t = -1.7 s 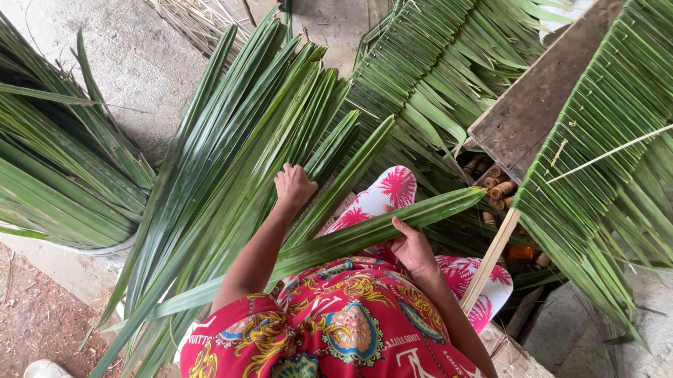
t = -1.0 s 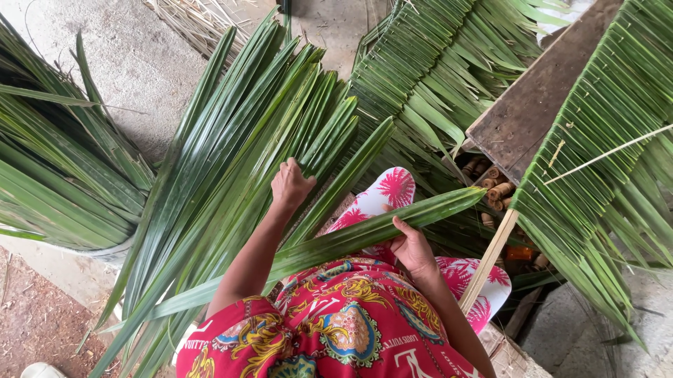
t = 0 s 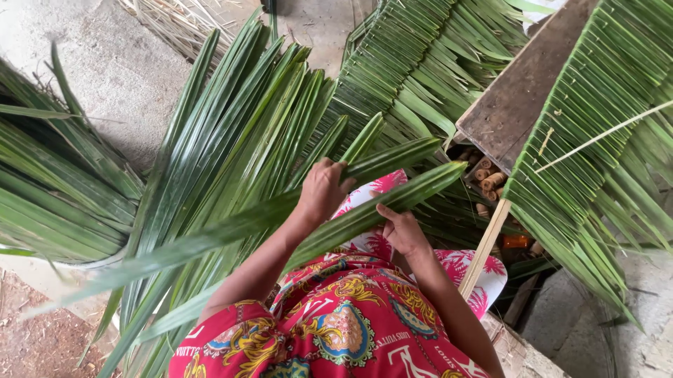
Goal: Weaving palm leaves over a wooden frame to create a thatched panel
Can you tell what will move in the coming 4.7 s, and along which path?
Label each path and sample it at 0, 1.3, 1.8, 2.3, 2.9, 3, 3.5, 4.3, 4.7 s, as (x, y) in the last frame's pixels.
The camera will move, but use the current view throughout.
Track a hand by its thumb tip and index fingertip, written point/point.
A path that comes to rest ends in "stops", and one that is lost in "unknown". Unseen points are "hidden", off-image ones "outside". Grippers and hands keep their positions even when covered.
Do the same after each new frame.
long green palm leaf: (326, 237) (323, 231) (324, 231) (383, 216) (516, 237) (524, 245) (481, 207) (467, 205) (464, 203)
long green palm leaf: (268, 213) (319, 220) (320, 222) (377, 205) (520, 227) (529, 236) (485, 201) (472, 201) (469, 199)
left hand: (353, 185)/(345, 168) (367, 203)/(365, 186) (369, 205)/(367, 187) (424, 236)/(426, 208) (428, 244)/(431, 225) (428, 244)/(428, 225) (435, 237)/(441, 222) (481, 216)/(492, 207) (476, 207)/(475, 204)
right hand: (364, 198)/(364, 202) (385, 192)/(382, 194) (388, 193)/(388, 196) (478, 235)/(468, 233) (547, 274)/(548, 271) (547, 273)/(548, 271) (532, 245)/(528, 253) (522, 231)/(515, 235) (520, 231)/(511, 235)

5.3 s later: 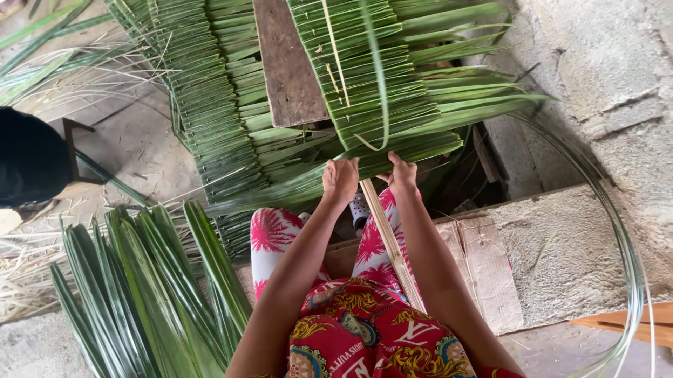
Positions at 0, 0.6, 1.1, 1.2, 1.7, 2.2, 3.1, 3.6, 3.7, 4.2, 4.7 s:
long green palm leaf: (342, 175) (371, 166) (402, 150) (405, 149) (417, 143) (419, 159) (418, 148) (415, 148) (415, 147) (412, 150) (405, 142)
long green palm leaf: (342, 169) (371, 161) (403, 145) (406, 144) (417, 138) (419, 154) (417, 142) (414, 142) (414, 142) (412, 145) (404, 137)
left hand: (362, 160)/(351, 174) (362, 157)/(354, 167) (370, 148)/(366, 154) (372, 146)/(367, 151) (370, 150)/(366, 155) (370, 153)/(363, 157) (356, 172)/(378, 178) (353, 170)/(379, 178) (353, 169)/(379, 178) (352, 169)/(378, 176) (352, 140)/(350, 149)
right hand: (389, 149)/(392, 155) (386, 153)/(391, 156) (411, 151)/(406, 172) (421, 145)/(416, 166) (432, 123)/(442, 138) (433, 150)/(439, 161) (437, 125)/(448, 143) (432, 131)/(442, 148) (431, 131)/(441, 147) (430, 135)/(438, 149) (428, 125)/(437, 139)

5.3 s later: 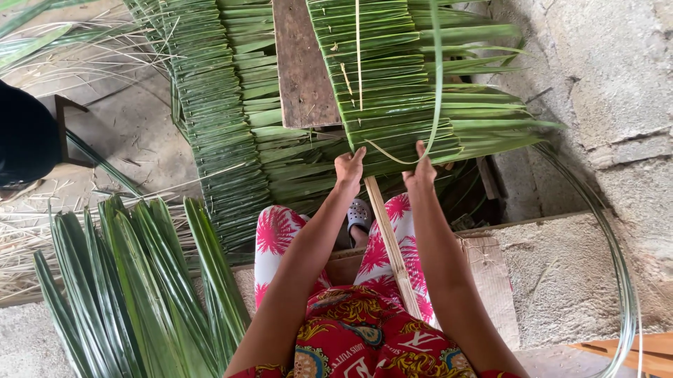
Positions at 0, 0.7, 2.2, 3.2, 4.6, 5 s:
thin pale stitching strip: (439, 63) (439, 63) (348, 101) (372, 99) (436, 186) (440, 193)
thatch panel on wooden slat: (385, 73) (386, 67) (383, 65) stops
left hand: (364, 149)/(357, 162) (367, 147)/(364, 160) (364, 135)/(362, 138) (366, 141)/(364, 143) (361, 198)/(358, 179) (354, 167)/(354, 164)
right hand: (421, 145)/(419, 155) (377, 145)/(389, 159) (370, 159)/(374, 139) (381, 153)/(386, 153) (379, 148)/(391, 155) (374, 144)/(389, 151)

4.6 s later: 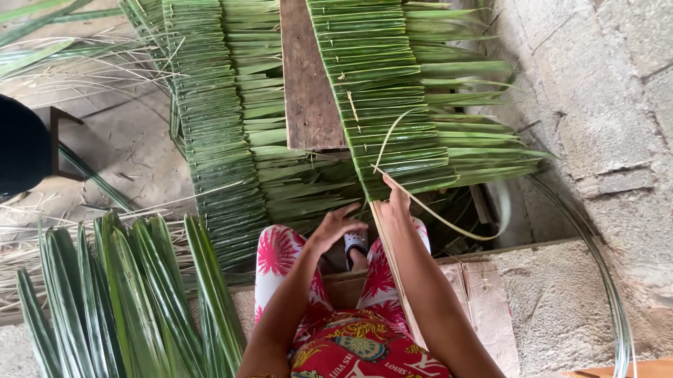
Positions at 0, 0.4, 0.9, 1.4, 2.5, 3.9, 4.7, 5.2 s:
thin pale stitching strip: (436, 215) (440, 222) (451, 233) (453, 235) (455, 239) hidden (405, 117) (396, 106)
thatch panel on wooden slat: (386, 94) (387, 95) (386, 103) (388, 101) (392, 102) stops
left hand: (364, 226)/(361, 207) (357, 195)/(358, 191) (361, 195)/(365, 196) (366, 192)/(371, 194) (362, 196)/(366, 199) unknown

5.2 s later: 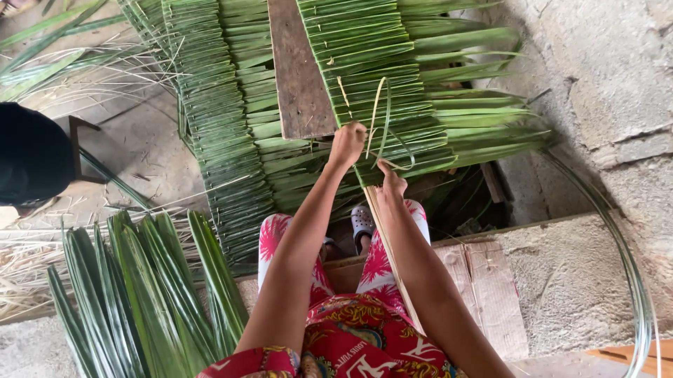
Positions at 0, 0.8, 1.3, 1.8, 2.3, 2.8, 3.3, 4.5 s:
thin pale stitching strip: (383, 84) (386, 45) (401, 18) (453, 25) (479, 92) (475, 85) (476, 74) (365, 91)
thatch panel on wooden slat: (383, 82) (383, 76) (383, 79) (382, 79) (379, 75) (379, 74) (373, 72) (364, 62)
left hand: (366, 139)/(369, 137) (409, 145)/(399, 158) (382, 166)/(392, 147) (414, 213)/(414, 224) (449, 299)/(438, 309) (449, 303)/(438, 311) (431, 290)/(427, 288) (304, 242)/(293, 231)
right hand: (380, 163)/(390, 176) (383, 155)/(390, 168) (382, 159)/(392, 174) (380, 157)/(396, 176) (377, 152)/(395, 169) (375, 149)/(382, 162) (376, 160)/(380, 159) (364, 168)/(361, 190)

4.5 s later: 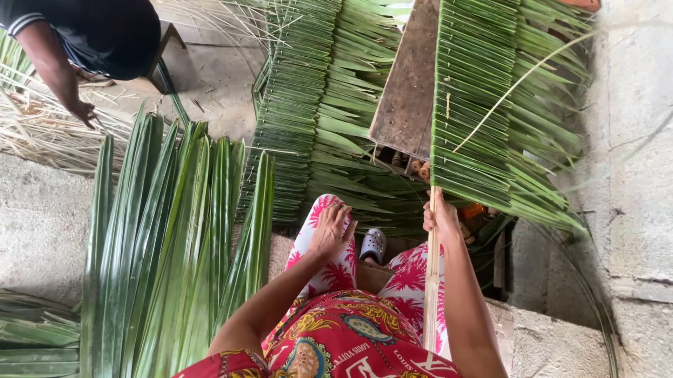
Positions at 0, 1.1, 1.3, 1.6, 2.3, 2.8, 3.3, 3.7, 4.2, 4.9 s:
thatch panel on wooden slat: (486, 103) (476, 113) stops
narrow folded palm leaf: (259, 231) (259, 231) (259, 231) (257, 244) (266, 241) (274, 256) stops
long green palm leaf: hidden hidden hidden hidden hidden hidden (218, 271) (214, 261) (224, 265) (233, 269)
left hand: (357, 222)/(351, 208) (345, 214)/(343, 206) (315, 217)/(312, 208) (273, 238)/(268, 229) (280, 243)/(271, 233) (257, 243)/(243, 235) (256, 251)/(235, 249) (242, 236)/(222, 237) (247, 235)/(221, 225) (265, 251)/(250, 250)
right hand: (438, 186)/(423, 204) (464, 218)/(452, 210) (460, 216)/(450, 210) (458, 217)/(448, 211) (453, 216)/(443, 211) stops

